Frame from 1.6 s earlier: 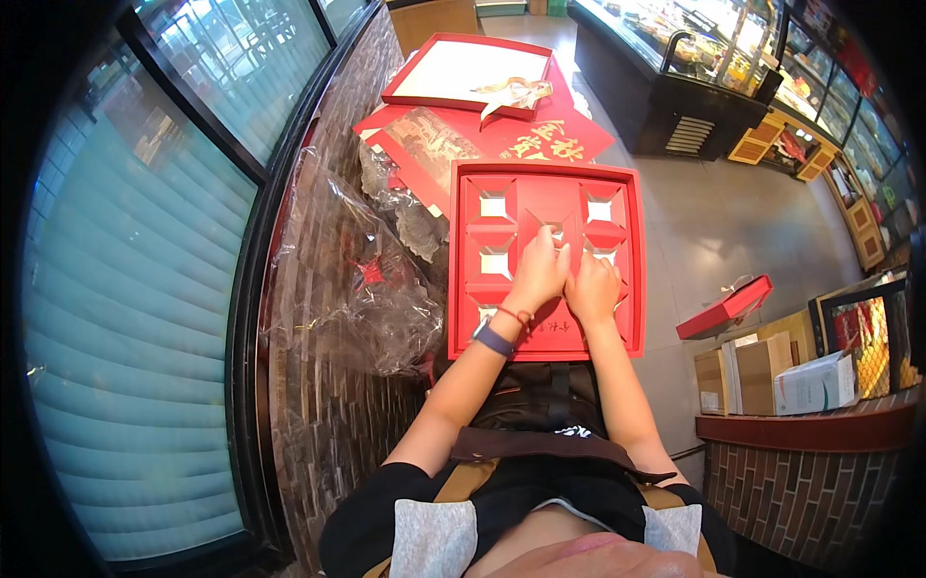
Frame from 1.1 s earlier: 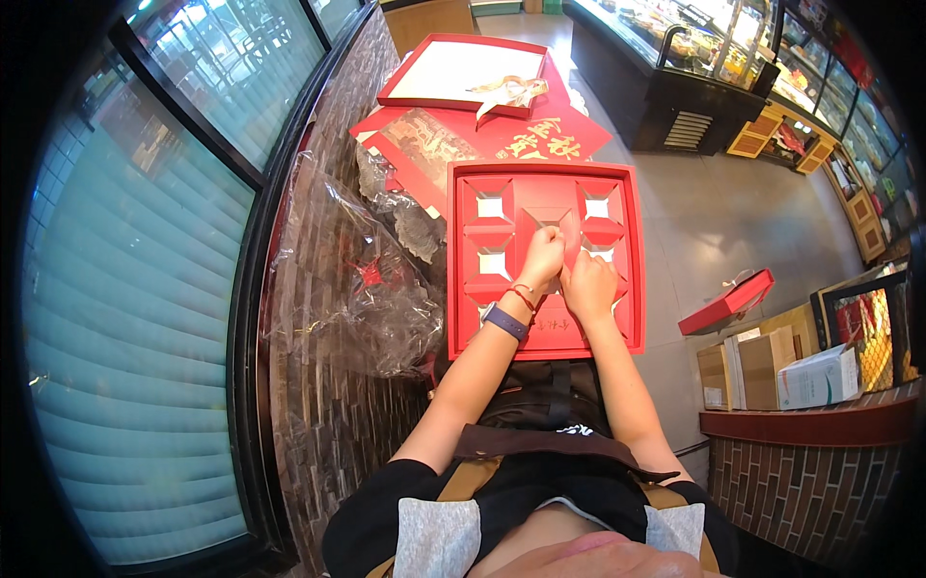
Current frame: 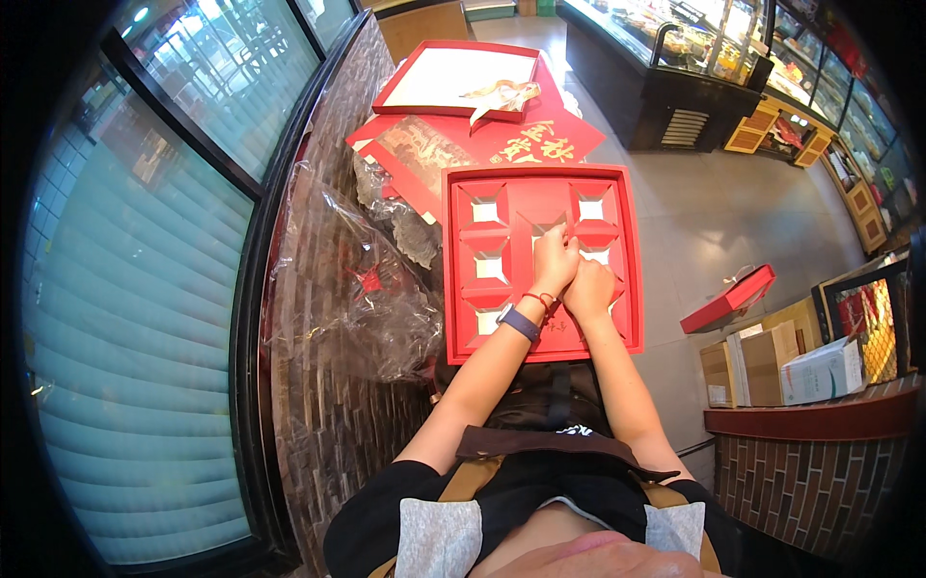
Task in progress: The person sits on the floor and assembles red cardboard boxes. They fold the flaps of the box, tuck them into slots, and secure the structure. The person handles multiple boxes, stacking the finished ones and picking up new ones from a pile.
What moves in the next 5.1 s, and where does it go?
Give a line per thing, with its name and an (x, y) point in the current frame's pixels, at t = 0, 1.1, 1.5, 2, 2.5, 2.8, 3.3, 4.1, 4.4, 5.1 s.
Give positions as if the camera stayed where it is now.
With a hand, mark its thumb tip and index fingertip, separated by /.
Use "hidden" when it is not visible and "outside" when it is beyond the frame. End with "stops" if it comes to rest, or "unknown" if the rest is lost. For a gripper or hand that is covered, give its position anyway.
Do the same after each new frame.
left hand: (578, 235)/(571, 228) (532, 260)/(510, 245) (520, 274)/(509, 253) (525, 281)/(512, 261) (527, 289)/(512, 262) (526, 288)/(514, 266) (525, 286)/(511, 265) (532, 295)/(512, 274) (530, 295)/(512, 275) (514, 274)/(512, 243)
right hand: (563, 270)/(569, 265) (566, 263)/(578, 257) (534, 272)/(538, 259) (535, 276)/(533, 260) (526, 281)/(529, 260) (525, 282)/(530, 258) (527, 281)/(533, 258) (533, 281)/(528, 261) (528, 279)/(525, 257) (526, 259)/(521, 237)

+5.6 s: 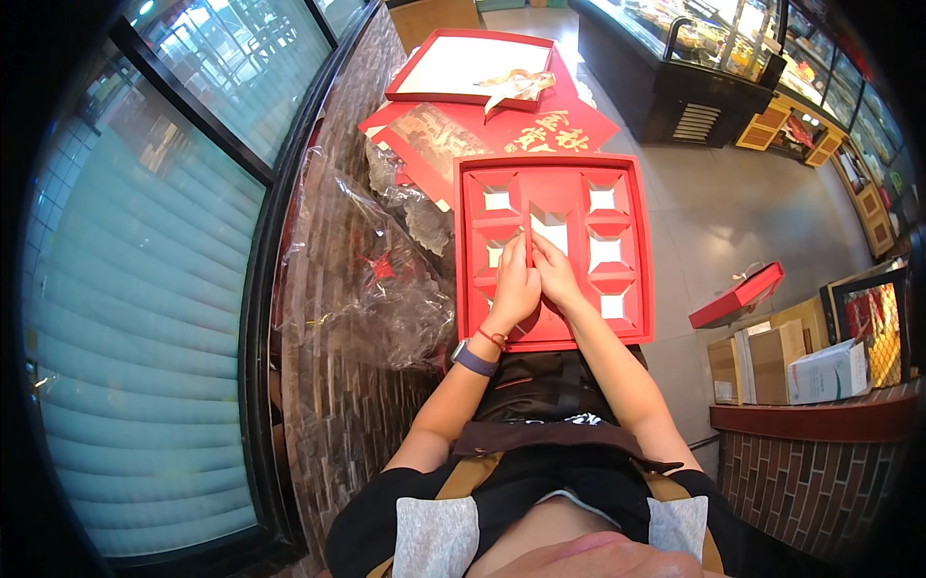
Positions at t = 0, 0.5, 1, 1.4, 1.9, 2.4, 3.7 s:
left hand: (528, 269)/(527, 230) (530, 272)/(524, 234) (533, 267)/(524, 237) (534, 269)/(528, 242) (538, 280)/(521, 249) (533, 276)/(521, 247) (474, 288)/(453, 265)
right hand: (532, 250)/(525, 229) (538, 251)/(530, 230) (544, 247)/(534, 235) (524, 216)/(529, 222) (552, 215)/(547, 169) (550, 199)/(548, 148) (623, 252)/(646, 228)

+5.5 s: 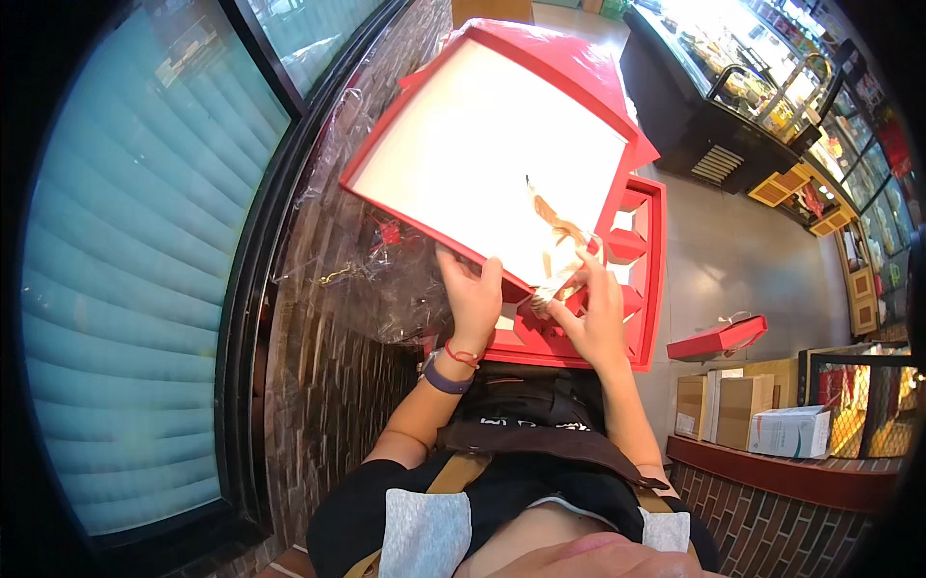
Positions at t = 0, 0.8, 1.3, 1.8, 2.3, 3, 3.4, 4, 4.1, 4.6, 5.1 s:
red and gold illustrated box lid: (492, 162) (301, 108) (573, 240) (593, 259) (652, 254) (611, 190) (628, 206) (591, 267) (575, 268) (574, 272) (570, 262)
gold ribbon handles: (561, 249) (606, 91) (570, 95) stops
left hand: (493, 257)/(461, 225) (335, 271)/(285, 283) (522, 310)/(522, 303) (493, 310)/(450, 256) (578, 336)/(559, 276) (507, 264)/(483, 213) (473, 286)/(471, 228) (475, 271)/(451, 241) (469, 278)/(445, 247) (480, 290)/(461, 264) (483, 276)/(465, 247)
right hand: (560, 299)/(569, 277) (574, 117)/(569, 87) (709, 256)/(677, 228) (684, 290)/(688, 277) (701, 331)/(695, 308) (676, 311)/(687, 279) (729, 290)/(727, 269) (649, 182)/(638, 175) (622, 175)/(615, 169) (677, 246)/(677, 240) (662, 234)/(659, 227)

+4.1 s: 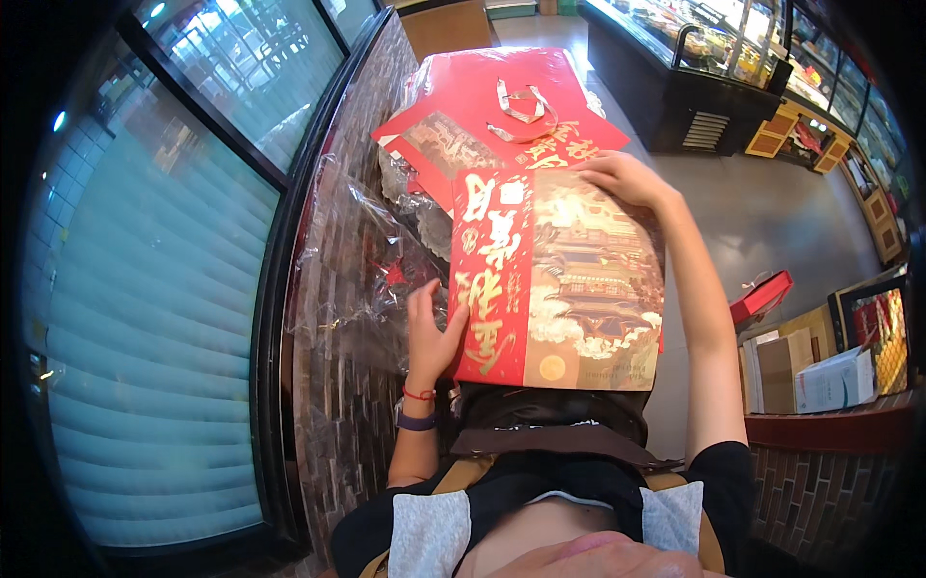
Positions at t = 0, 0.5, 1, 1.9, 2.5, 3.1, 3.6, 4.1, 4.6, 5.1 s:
red and gold illustrated box lid: (558, 277) (524, 273) (551, 303) (570, 314) (577, 280) (620, 189) (472, 79) (420, 94) (440, 152) (440, 152)
gold ribbon handles: (522, 108) (522, 108) (522, 108) (522, 108) (522, 108) (522, 108) (522, 108) (522, 108) (522, 157) (643, 312)
red illustrated paper gift bag: (492, 144) (492, 144) (492, 144) (492, 144) (492, 144) (492, 144) (492, 144) (492, 144) (492, 144) (479, 186)
left hand: (463, 306)/(437, 282) (476, 315)/(456, 295) (479, 302)/(459, 278) (511, 344)/(479, 283) (515, 369)/(501, 331) (551, 354)/(564, 339) (522, 322)/(548, 320) (523, 324)/(549, 321) (537, 267)/(547, 260) (442, 250)/(467, 247)
right hand: (588, 176)/(582, 171) (662, 231)/(664, 224) (647, 222)/(646, 215) (731, 205)/(706, 194) (677, 336)/(668, 330) (687, 302)/(659, 280) (622, 131)/(610, 130) (528, 110)/(537, 102) (544, 172)/(549, 174) (682, 295)/(679, 285)

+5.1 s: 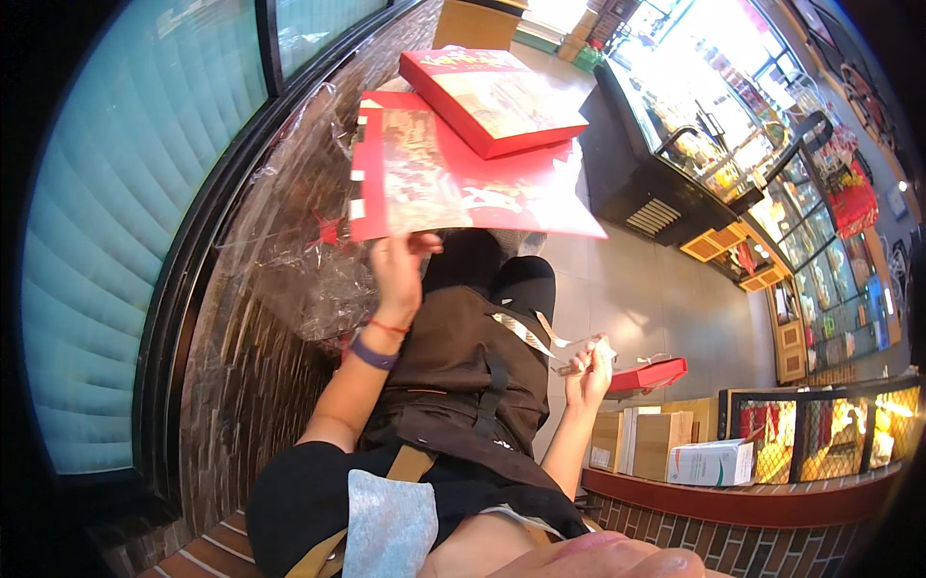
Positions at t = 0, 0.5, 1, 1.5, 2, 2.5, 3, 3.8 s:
gold ribbon handles: (564, 347) (568, 261) (588, 286) (617, 323) (660, 386) (497, 353) (519, 349) (524, 365)
red illustrated paper gift bag: (463, 176) (379, 294) (379, 262) (569, 260) (695, 283) (532, 311) stops
left hand: (400, 223)/(424, 229) (247, 317)/(284, 283) (374, 417)/(428, 383) (443, 241)/(442, 211) (536, 389)/(559, 310) (468, 306)/(474, 300) (479, 335)/(471, 305) (505, 374)/(505, 370)
right hand: (597, 344)/(597, 334) (588, 202)/(587, 205) (555, 269)/(550, 261) (650, 360)/(643, 336) (621, 392)/(646, 364) (499, 349)/(498, 340) (523, 349)/(521, 345) (515, 365)/(522, 338)

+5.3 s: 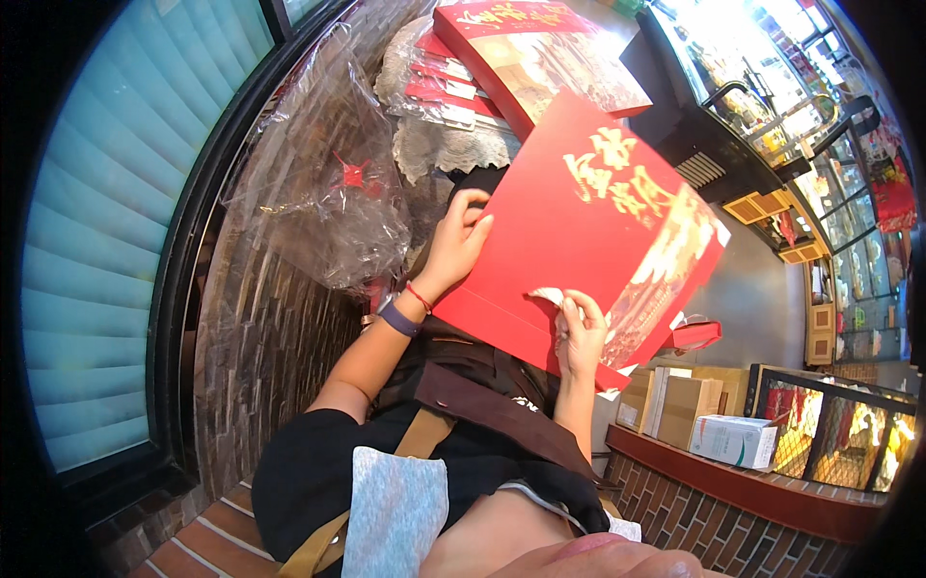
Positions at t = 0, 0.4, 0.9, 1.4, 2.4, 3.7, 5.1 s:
gold ribbon handles: (554, 303) (523, 262) (524, 252) (542, 274) (550, 288) (552, 286) (566, 316)
red illustrated paper gift bag: (582, 243) (555, 246) (550, 243) (555, 244) (564, 238) (562, 255) (560, 247)
left hand: (494, 221)/(492, 203) (490, 245)/(483, 220) (486, 252)/(481, 228) (492, 253)/(490, 233) (520, 278)/(524, 259) (521, 286)/(526, 276) (527, 244)/(526, 220)
right hand: (567, 299)/(567, 290) (519, 260)/(528, 249) (523, 247)/(523, 234) (517, 256)/(521, 253) (535, 271)/(547, 268) (545, 270)/(551, 263) (583, 344)/(584, 339)

